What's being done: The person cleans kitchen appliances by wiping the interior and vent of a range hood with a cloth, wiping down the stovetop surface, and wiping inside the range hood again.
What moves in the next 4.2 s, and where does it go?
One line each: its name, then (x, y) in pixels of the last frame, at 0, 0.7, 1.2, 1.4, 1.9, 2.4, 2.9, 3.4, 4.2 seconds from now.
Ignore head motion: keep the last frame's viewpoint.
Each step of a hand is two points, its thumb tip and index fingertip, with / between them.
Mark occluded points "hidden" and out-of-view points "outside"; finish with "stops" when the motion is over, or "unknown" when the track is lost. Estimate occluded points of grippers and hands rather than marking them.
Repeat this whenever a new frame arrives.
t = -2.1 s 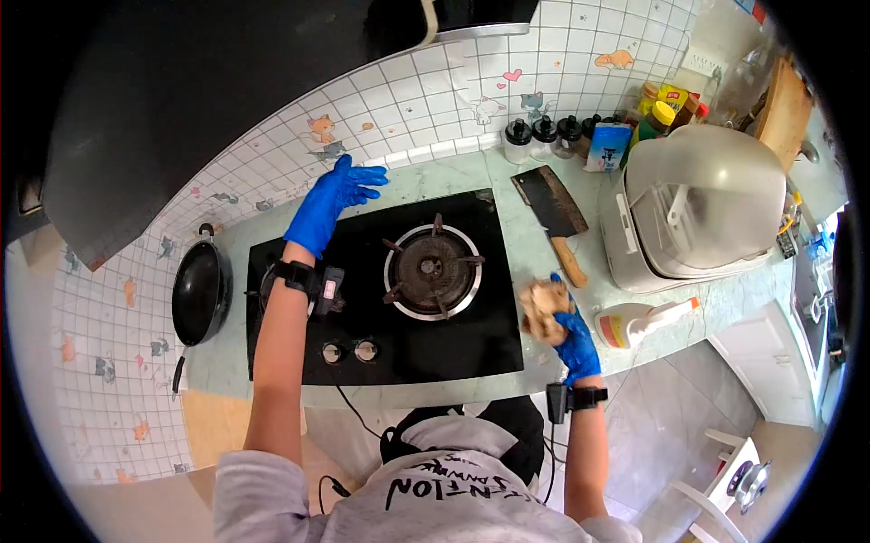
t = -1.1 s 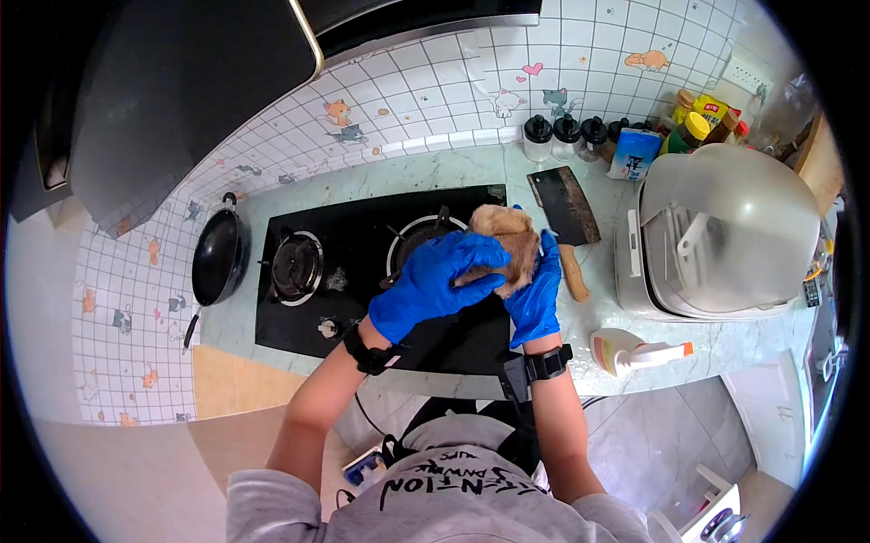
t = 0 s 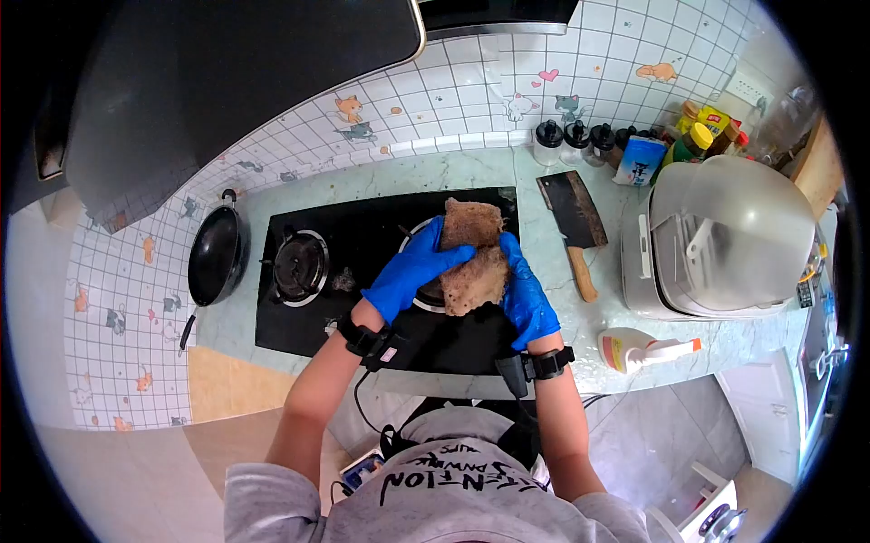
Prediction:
brown cleaning cloth: (474, 258) (480, 254) (467, 226) (446, 217) (492, 211) (519, 247) (500, 244) (536, 247) (370, 169)
left hand: (468, 243)/(462, 225) (463, 241)/(463, 215) (446, 218)/(469, 212) (431, 211)/(442, 202) (477, 217)/(478, 187) (492, 261)/(510, 251) (496, 265)/(494, 252) (504, 252)/(515, 246) (370, 174)/(365, 146)
right hand: (501, 247)/(481, 241) (494, 259)/(498, 231) (490, 257)/(483, 229) (532, 233)/(527, 214) (515, 189)/(512, 174) (505, 193)/(482, 175) (528, 186)/(468, 172) (494, 247)/(484, 215) (569, 279)/(561, 265)

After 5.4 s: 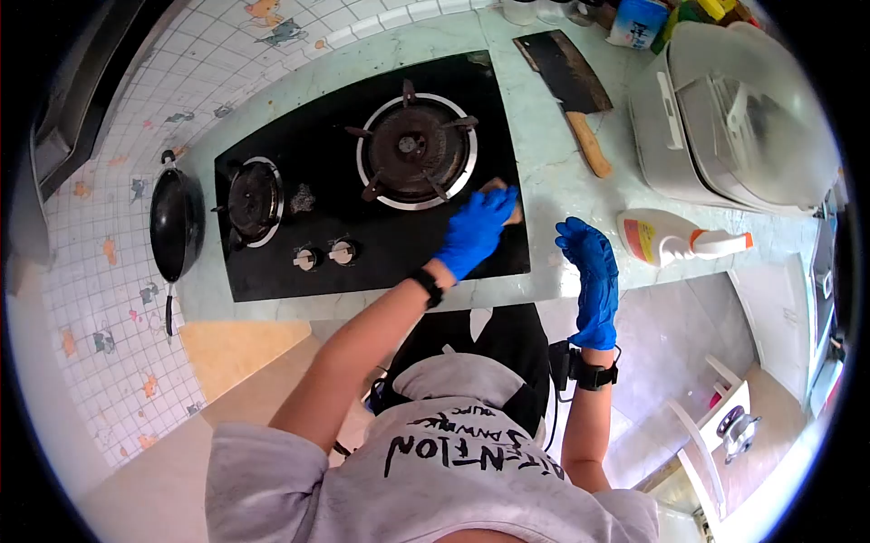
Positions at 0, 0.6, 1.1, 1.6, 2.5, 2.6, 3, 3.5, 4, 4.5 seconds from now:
brown cleaning cloth: (503, 198) (480, 231) (517, 186) (454, 202) hidden hidden hidden hidden hidden hidden
left hand: (498, 222)/(510, 196) (479, 249)/(500, 230) (504, 198)/(526, 178) (431, 203)/(458, 174) unknown
right hand: (595, 241)/(576, 224) (611, 261)/(594, 243) (589, 201)/(572, 185) (569, 186)/(561, 175) (488, 163)/(497, 140) (487, 162)/(497, 138) (494, 149)/(508, 120) (495, 152)/(506, 122) stops

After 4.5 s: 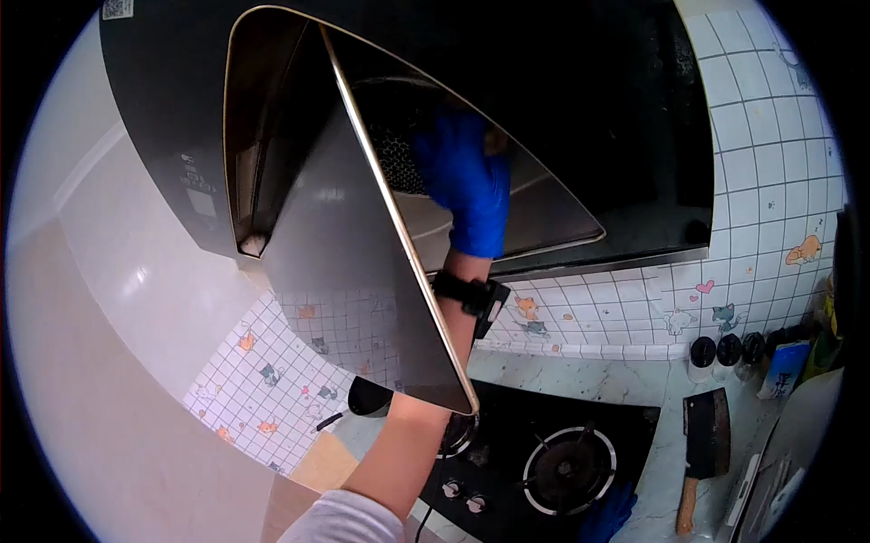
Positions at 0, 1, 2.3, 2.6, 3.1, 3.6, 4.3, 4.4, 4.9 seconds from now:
brown cleaning cloth: (492, 141) (438, 132) (454, 139) (433, 184) (466, 194) (505, 206) (446, 184) (427, 130) (431, 161)
left hand: (474, 137)/(473, 126) (444, 149)/(428, 131) (452, 154)/(422, 135) (428, 182)/(412, 170) (448, 196)/(447, 183) (501, 203)/(494, 189) (448, 171)/(434, 159) (430, 144)/(412, 135) (420, 151)/(415, 147)
right hand: (601, 502)/(621, 483) (605, 497)/(624, 481) (554, 275)/(541, 236) (557, 274)/(542, 238) (542, 294)/(543, 239) (542, 292)/(542, 238) (560, 273)/(543, 234) (559, 273)/(543, 236) (551, 278)/(540, 234)

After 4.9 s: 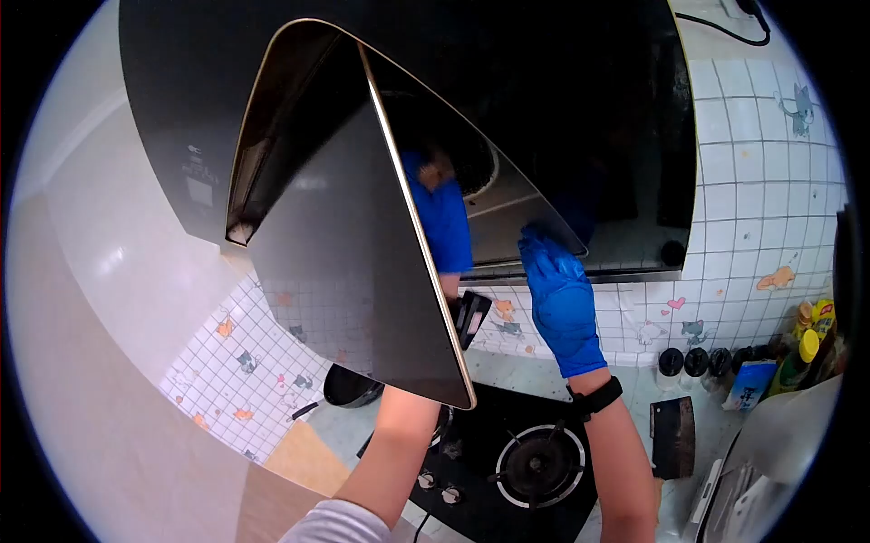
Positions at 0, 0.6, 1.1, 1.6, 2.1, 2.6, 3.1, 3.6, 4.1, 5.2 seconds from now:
brown cleaning cloth: (434, 171) (421, 165) (470, 208) (499, 231) (485, 173) (500, 186) (459, 215) (435, 178) (438, 163) (440, 160)
left hand: (424, 161)/(420, 157) (418, 155)/(409, 144) (467, 193)/(466, 184) (486, 225)/(484, 224) (465, 175)/(455, 168) (494, 182)/(486, 180) (461, 217)/(447, 209) (437, 160)/(419, 151) (449, 149)/(428, 137) (446, 148)/(419, 133)

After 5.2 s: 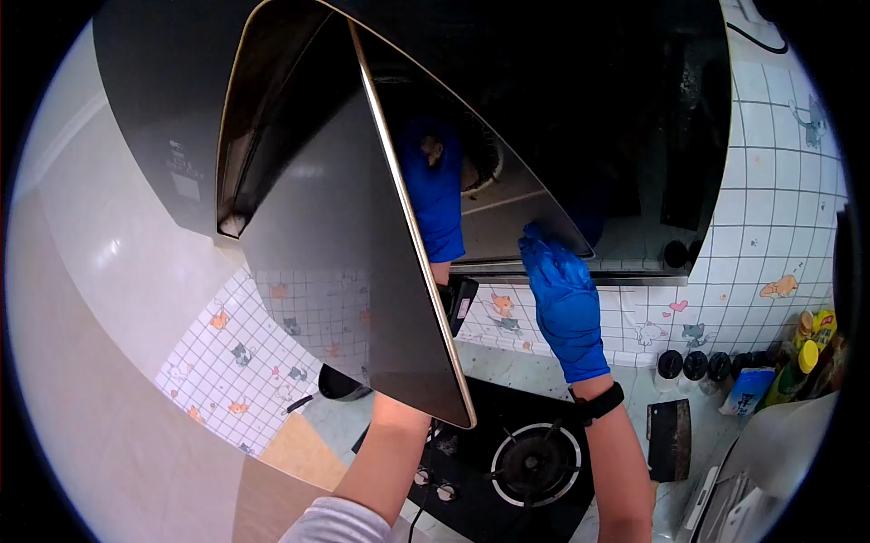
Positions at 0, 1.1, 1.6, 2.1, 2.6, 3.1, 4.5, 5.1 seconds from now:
brown cleaning cloth: (440, 153) (451, 232) (440, 172) (455, 169) (456, 166) (463, 173) (451, 255) (380, 186)
left hand: (447, 140)/(418, 123) (454, 222)/(443, 205) (440, 159)/(423, 146) (452, 138)/(434, 127) (452, 137)/(434, 127) (450, 135)/(433, 123) (423, 263)/(424, 248) (399, 195)/(376, 186)

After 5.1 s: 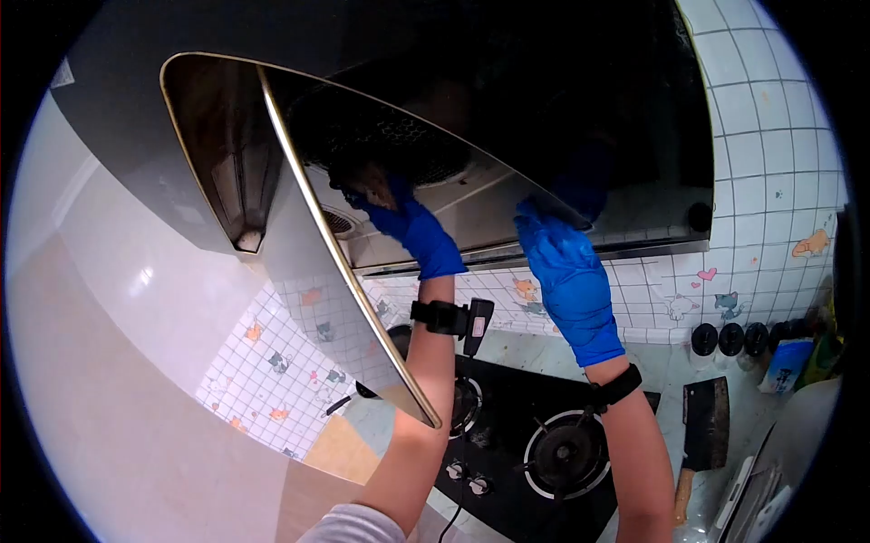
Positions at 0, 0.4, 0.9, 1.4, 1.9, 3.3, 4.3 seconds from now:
brown cleaning cloth: (367, 185) (310, 182) (333, 177) (363, 188) (353, 191) (445, 219) (330, 181)
left hand: (387, 191)/(364, 186) (317, 198)/(313, 192) (343, 182)/(324, 180) (380, 191)/(355, 187) (354, 189)/(335, 190) (429, 214)/(406, 198) (336, 189)/(342, 176)
right hand: (549, 264)/(526, 227) (527, 274)/(526, 227) (525, 274)/(525, 228) (536, 268)/(529, 226) (531, 270)/(524, 227) (550, 264)/(532, 229) (546, 272)/(532, 226)

